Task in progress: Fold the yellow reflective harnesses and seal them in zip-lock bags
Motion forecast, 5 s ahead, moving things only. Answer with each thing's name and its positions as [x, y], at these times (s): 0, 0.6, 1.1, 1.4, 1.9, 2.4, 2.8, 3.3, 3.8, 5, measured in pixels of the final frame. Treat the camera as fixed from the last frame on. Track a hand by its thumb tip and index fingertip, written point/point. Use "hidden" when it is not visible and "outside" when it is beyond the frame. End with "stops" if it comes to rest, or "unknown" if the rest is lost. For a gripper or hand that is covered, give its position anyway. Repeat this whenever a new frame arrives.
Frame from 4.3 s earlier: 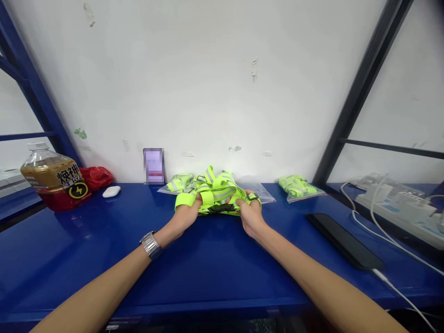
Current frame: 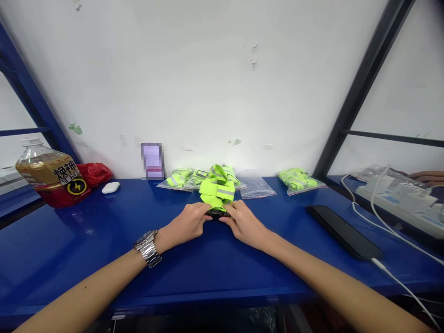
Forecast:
yellow reflective harness: [217, 194] [218, 198] [219, 200] [218, 199] [218, 198] [218, 197] [216, 197] [216, 204] [217, 207] [216, 209]
left hand: [209, 216]/[214, 217] [212, 217]/[209, 223] [214, 209]/[208, 218] [215, 208]/[208, 218] [212, 211]/[213, 209] [217, 227]/[220, 211] [209, 222]/[217, 207] [207, 214]/[212, 212] [204, 214]/[208, 206] [213, 217]/[218, 208]
right hand: [223, 218]/[224, 217] [225, 215]/[226, 220] [223, 214]/[225, 219] [224, 213]/[224, 208] [222, 213]/[224, 214] [221, 212]/[220, 212] [223, 223]/[218, 209] [225, 212]/[225, 214] [221, 205]/[232, 214] [222, 228]/[221, 207]

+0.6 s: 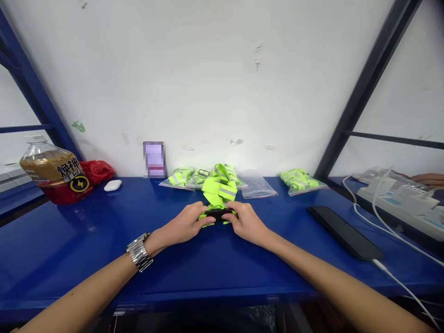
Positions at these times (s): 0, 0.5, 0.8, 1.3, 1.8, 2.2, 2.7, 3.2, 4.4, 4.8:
yellow reflective harness: [219, 196] [221, 198] [220, 198] [220, 197] [219, 196] [218, 196] [218, 202] [218, 206] stops
left hand: [213, 215]/[211, 221] [216, 207]/[210, 216] [216, 207]/[209, 216] [213, 209]/[214, 207] [218, 226]/[221, 210] [210, 220]/[218, 206] [208, 212]/[213, 211] [205, 212]/[210, 205] [215, 215]/[220, 207] [212, 221]/[217, 202]
right hand: [226, 213]/[227, 218] [224, 213]/[227, 218] [225, 212]/[225, 207] [223, 212]/[226, 212] [223, 211]/[221, 211] [224, 222]/[219, 208] [226, 210]/[226, 213] [222, 203]/[233, 213] [224, 226]/[222, 205] [222, 214]/[221, 206]

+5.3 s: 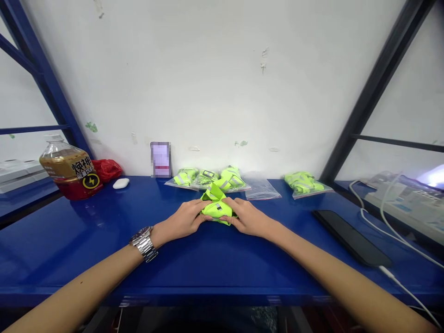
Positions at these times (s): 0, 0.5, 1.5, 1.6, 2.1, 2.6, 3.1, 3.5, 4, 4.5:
left hand: [211, 216]/[217, 207] [209, 209]/[202, 216] [224, 241]/[227, 205] [223, 238]/[226, 204] [215, 227]/[218, 212] [218, 224]/[219, 207] [218, 202]/[212, 207] [215, 200]/[219, 195] [220, 229]/[225, 198] [213, 233]/[220, 200]
right hand: [223, 219]/[220, 206] [219, 212]/[223, 214] [228, 210]/[234, 213] [226, 206]/[233, 211] [218, 227]/[213, 206] [219, 218]/[218, 210] [218, 199]/[223, 209] [220, 196]/[221, 197] [221, 198]/[221, 202] [220, 198]/[220, 202]

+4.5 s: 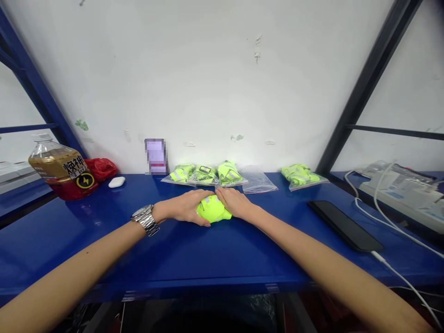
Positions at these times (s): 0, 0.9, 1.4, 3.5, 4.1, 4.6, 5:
yellow reflective harness: [214, 209] [216, 202] [219, 197] [226, 186] [222, 192] stops
left hand: [210, 227]/[217, 195] [203, 217]/[218, 187] [217, 211]/[220, 176] [216, 171]/[219, 168] [204, 172]/[209, 183] [205, 181]/[217, 173] [203, 187]/[214, 168]
right hand: [216, 192]/[217, 197] [213, 204]/[213, 191] [220, 198]/[217, 188] [225, 182]/[225, 175] [220, 186]/[214, 180] [225, 192]/[214, 179] [219, 196]/[216, 181]

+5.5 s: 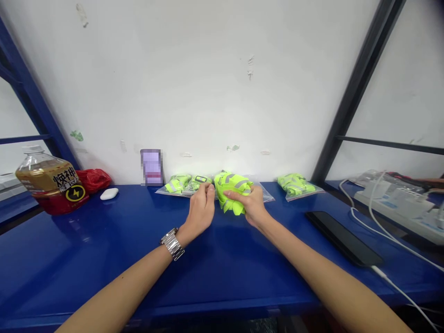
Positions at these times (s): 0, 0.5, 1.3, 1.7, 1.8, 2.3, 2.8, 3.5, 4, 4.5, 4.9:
yellow reflective harness: [233, 192] [226, 198] [222, 201] [224, 201] [225, 201] [257, 176] [271, 171] [241, 188] [238, 197] [230, 209] [226, 215]
clear zip-lock bag: [264, 192] [264, 192] [264, 192] [264, 192] [264, 192] [264, 192] [257, 190] [184, 205] [191, 209] [186, 197] [187, 202]
left hand: [214, 188]/[217, 188] [223, 189]/[229, 188] [222, 192]/[227, 187] [222, 188]/[229, 185] [221, 186]/[229, 184] [227, 193]/[229, 193] [251, 193]/[253, 192] [216, 213]/[207, 218] [206, 234]/[213, 197] [217, 224]/[220, 189] [217, 229]/[220, 197]
right hand: [225, 194]/[228, 186] [219, 200]/[220, 194] [216, 210]/[218, 190] [218, 205]/[222, 191] [218, 204]/[223, 190] [248, 174]/[255, 169] [265, 165]/[271, 162] [238, 188]/[237, 178] [234, 196]/[233, 188] [228, 214]/[225, 202] [219, 223]/[220, 213]

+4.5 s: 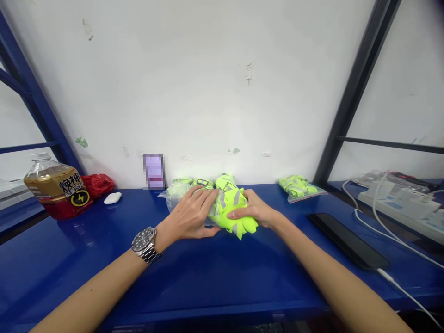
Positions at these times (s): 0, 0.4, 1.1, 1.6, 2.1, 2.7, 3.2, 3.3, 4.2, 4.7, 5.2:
yellow reflective harness: [232, 212] [228, 218] [228, 209] [223, 212] [222, 217] [221, 219] [223, 220] [223, 220] [222, 224] [218, 226] [214, 227]
clear zip-lock bag: [189, 202] [189, 206] [198, 192] [200, 196] [197, 198] [199, 199] [195, 202] [195, 201] [190, 212] [186, 215] [188, 215]
left hand: [219, 227]/[222, 192] [219, 232]/[222, 200] [216, 209]/[211, 206] [213, 212]/[212, 218] [210, 212]/[208, 217] [216, 217]/[215, 224] [211, 213]/[212, 219] [211, 213]/[212, 219] [213, 242]/[220, 199] [208, 240]/[218, 210] [212, 236]/[219, 210]
right hand: [230, 217]/[227, 205] [221, 226]/[222, 216] [219, 211]/[223, 205] [217, 215]/[218, 202] [217, 216]/[215, 209] [218, 209]/[218, 214] [220, 206]/[220, 215] [218, 208]/[217, 216] [220, 207]/[228, 216] [227, 237]/[219, 227] [215, 233]/[215, 226]

